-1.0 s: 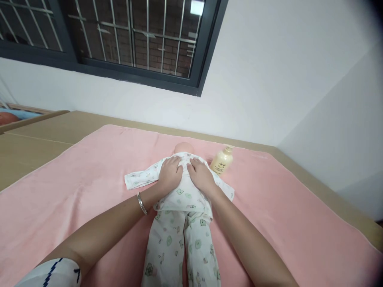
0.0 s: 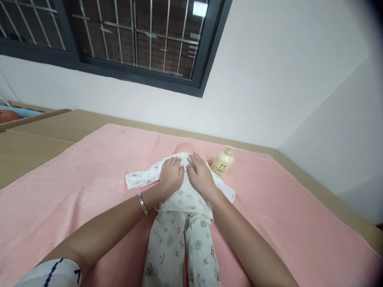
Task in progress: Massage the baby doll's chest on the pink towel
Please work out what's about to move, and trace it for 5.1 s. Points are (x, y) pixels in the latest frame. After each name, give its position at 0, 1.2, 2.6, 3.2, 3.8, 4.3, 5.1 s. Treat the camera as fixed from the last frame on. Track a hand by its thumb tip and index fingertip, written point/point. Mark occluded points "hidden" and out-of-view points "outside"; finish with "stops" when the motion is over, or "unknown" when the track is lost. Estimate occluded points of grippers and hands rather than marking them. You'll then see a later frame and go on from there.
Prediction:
left hand: (181, 166)/(182, 159) (221, 136)/(235, 146) (206, 185)/(207, 157) (180, 162)/(183, 159) (181, 161)/(183, 159) (184, 165)/(184, 160) (183, 165)/(186, 162)
right hand: (189, 165)/(187, 156) (230, 153)/(227, 146) (193, 231)/(216, 178) (187, 165)/(186, 158) (186, 169)/(190, 163) (187, 166)/(190, 158) (188, 168)/(185, 167)

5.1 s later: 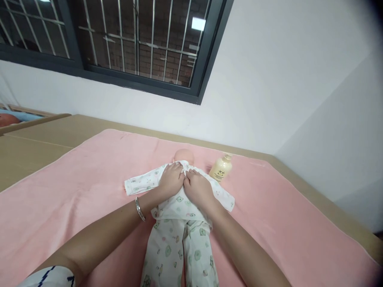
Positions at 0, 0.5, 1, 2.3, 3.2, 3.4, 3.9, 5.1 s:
right hand: (187, 175)/(183, 173) (186, 176)/(184, 174) (190, 171)/(187, 168) (190, 173)/(189, 166) (183, 182)/(184, 172) (191, 171)/(186, 168) (190, 172)/(186, 168) (184, 175)/(184, 162)

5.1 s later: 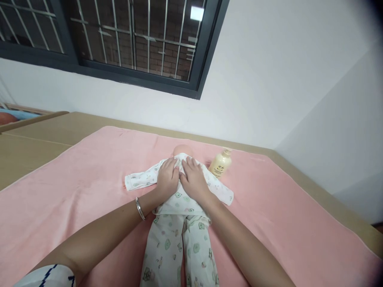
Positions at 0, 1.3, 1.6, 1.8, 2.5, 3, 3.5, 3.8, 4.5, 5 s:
left hand: (176, 166)/(179, 159) (182, 209)/(181, 208) (178, 229)/(174, 229) (176, 237)/(174, 236) (209, 136)/(217, 148) (207, 138)/(220, 144) (188, 147)/(206, 151) (186, 145)/(203, 149) unknown
right hand: (183, 170)/(183, 158) (192, 203)/(195, 198) (197, 222)/(201, 217) (199, 232)/(197, 222) (228, 160)/(228, 146) (224, 160)/(224, 147) (220, 159)/(221, 149) (199, 160)/(198, 147) unknown

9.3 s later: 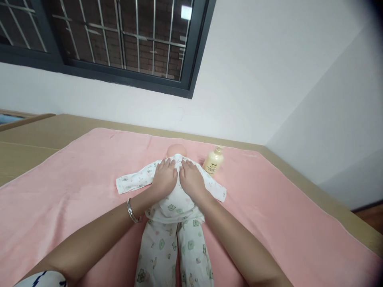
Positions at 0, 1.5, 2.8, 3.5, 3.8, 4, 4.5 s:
right hand: (181, 167)/(181, 161) (179, 167)/(177, 161) (179, 171)/(178, 163) (178, 171)/(175, 162) (182, 164)/(180, 159) (180, 166)/(178, 155) (176, 168)/(173, 161)

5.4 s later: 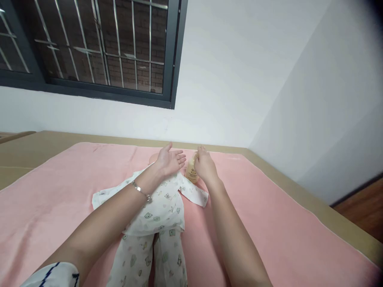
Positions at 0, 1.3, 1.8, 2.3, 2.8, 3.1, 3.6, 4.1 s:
left hand: (173, 143)/(185, 150) (142, 153)/(159, 161) (140, 163)/(155, 154) (148, 176)/(156, 157) (145, 169)/(150, 164) (148, 172)/(152, 168) (148, 172)/(152, 168) (150, 175)/(154, 168)
right hand: (198, 157)/(197, 146) (178, 163)/(182, 152) (124, 201)/(144, 162) (151, 188)/(157, 166) (153, 181)/(146, 172) (156, 174)/(160, 166) (156, 173)/(158, 167) (156, 175)/(155, 169)

